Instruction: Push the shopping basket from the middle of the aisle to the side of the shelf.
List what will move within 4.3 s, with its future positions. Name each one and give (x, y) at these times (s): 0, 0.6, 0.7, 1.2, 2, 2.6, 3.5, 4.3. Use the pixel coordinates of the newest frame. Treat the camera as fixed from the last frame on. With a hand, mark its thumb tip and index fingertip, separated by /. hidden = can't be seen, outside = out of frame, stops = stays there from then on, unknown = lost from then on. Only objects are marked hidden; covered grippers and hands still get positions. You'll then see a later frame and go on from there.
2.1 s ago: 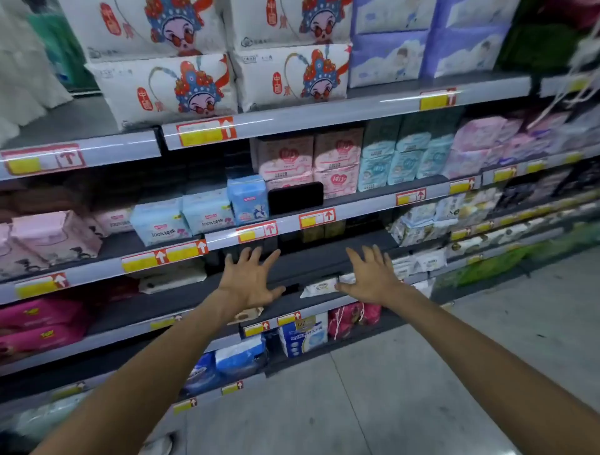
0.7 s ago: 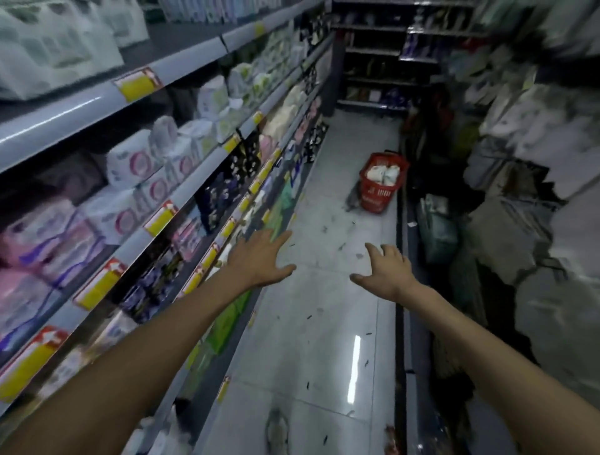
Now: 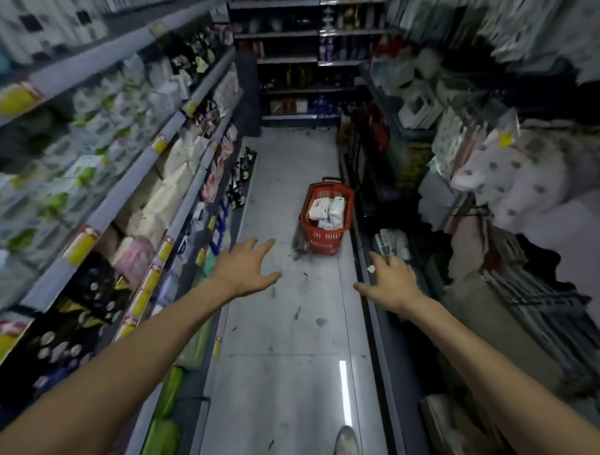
red shopping basket: (326, 217) (326, 217) (326, 217) (326, 217) (326, 215) (323, 223) (320, 246) (290, 354)
left hand: (280, 273)/(271, 238) (294, 167)/(290, 150) (294, 161)/(291, 145) (306, 149)/(307, 141) (331, 177)/(334, 174) (334, 187)/(333, 187) (347, 207)/(346, 207) (388, 350)/(394, 348)
right hand: (354, 282)/(374, 251) (335, 181)/(348, 168) (331, 172)/(344, 162) (331, 172)/(343, 169) (330, 204)/(336, 214) (326, 226)/(328, 232) (300, 268)/(300, 270) (216, 349)/(211, 350)

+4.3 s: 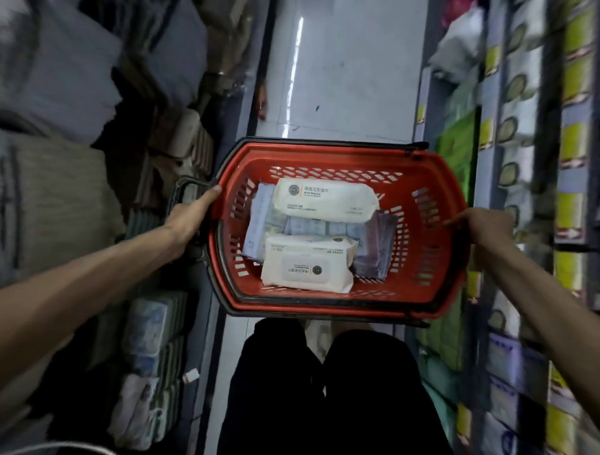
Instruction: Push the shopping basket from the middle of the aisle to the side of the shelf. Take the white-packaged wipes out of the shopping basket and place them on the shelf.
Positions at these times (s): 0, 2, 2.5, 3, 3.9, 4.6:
red shopping basket: (336, 232) outside outside outside stops
left hand: (216, 180)/(207, 209) outside unknown
right hand: (444, 226)/(453, 222) outside outside outside outside outside

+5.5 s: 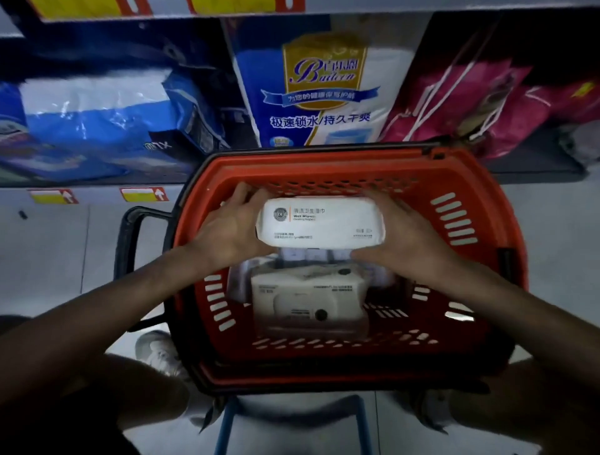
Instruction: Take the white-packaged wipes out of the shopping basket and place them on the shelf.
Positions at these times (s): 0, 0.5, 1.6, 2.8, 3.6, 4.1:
white wet wipes pack: (321, 222) (323, 224) (273, 174) (328, 190) (262, 170) (198, 167)
left hand: (283, 251)/(274, 200) (283, 256)/(278, 207) (182, 154)/(226, 155) (240, 242)/(226, 125) (210, 275)/(138, 80) (161, 247)/outside
right hand: (353, 255)/(362, 189) (354, 257)/(368, 202) (357, 177)/(339, 146) (398, 191)/(392, 151) (352, 267)/(465, 35) (325, 241)/outside

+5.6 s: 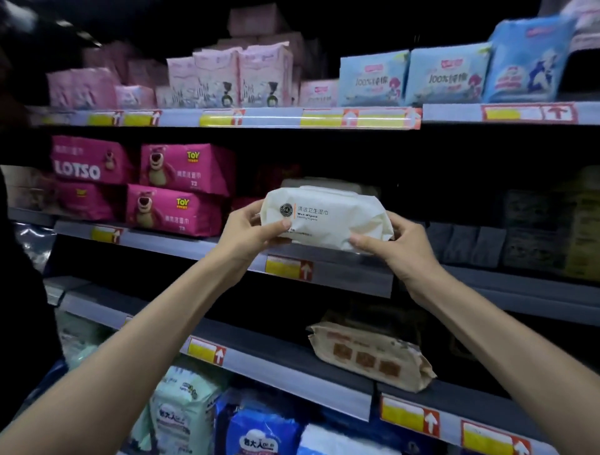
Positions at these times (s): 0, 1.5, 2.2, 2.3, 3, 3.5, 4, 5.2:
white wet wipes pack: (325, 218) (324, 240) stops
left hand: (287, 227)/(284, 210) outside/(485, 365) outside outside outside outside outside outside
right hand: (351, 242)/(361, 217) outside/(581, 374) outside outside outside outside outside outside

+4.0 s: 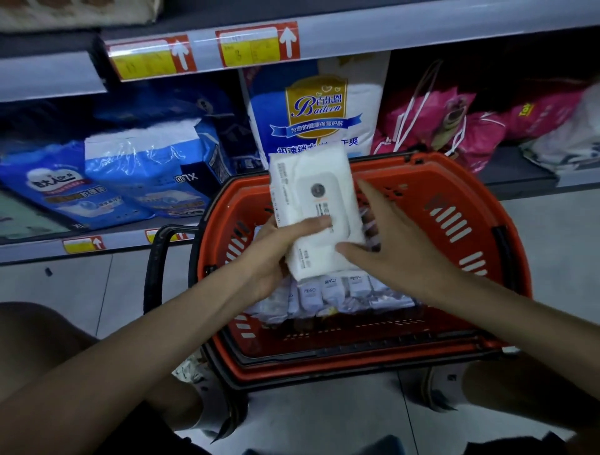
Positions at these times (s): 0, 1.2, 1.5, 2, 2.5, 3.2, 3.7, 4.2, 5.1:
white wet wipes pack: (317, 211) (336, 159) (345, 174) (319, 163) (258, 95) hidden hidden hidden hidden
left hand: (330, 227)/(325, 210) (264, 158)/(288, 193) (234, 138)/(277, 181) (232, 132)/(278, 176) (191, 128)/(207, 106) unknown
right hand: (335, 250)/(355, 173) (393, 158)/(366, 164) (425, 137)/(379, 138) (397, 137)/(362, 141) (382, 102)/(369, 93) unknown

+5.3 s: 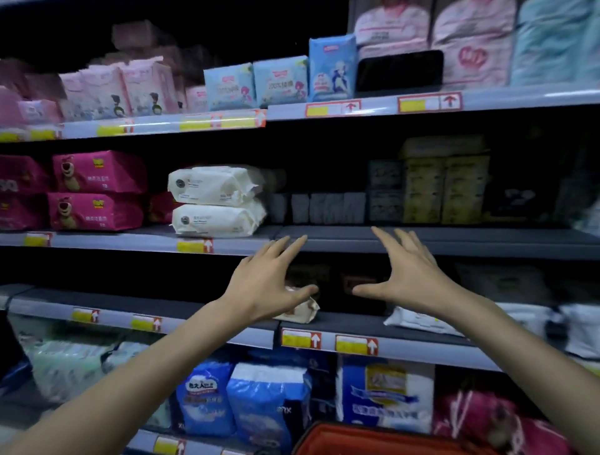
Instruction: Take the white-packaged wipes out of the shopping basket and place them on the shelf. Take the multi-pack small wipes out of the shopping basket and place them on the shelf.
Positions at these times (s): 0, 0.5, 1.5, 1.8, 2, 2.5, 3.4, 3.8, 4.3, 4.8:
multi-pack of small wipes: outside outside outside outside outside outside (369, 408) (377, 412) (406, 400) (382, 366)
left hand: (318, 283)/(304, 228) (377, 443)/(373, 382) outside outside outside outside/(384, 425) (358, 398)/(356, 394) (356, 389)/(364, 392) (365, 393)/(359, 370) (377, 399)/(345, 338)
right hand: (349, 287)/(374, 222) outside/(420, 397) outside outside outside outside outside/(397, 428) (417, 442)/(408, 414) (431, 432)/(424, 416) (398, 411)/(408, 373)

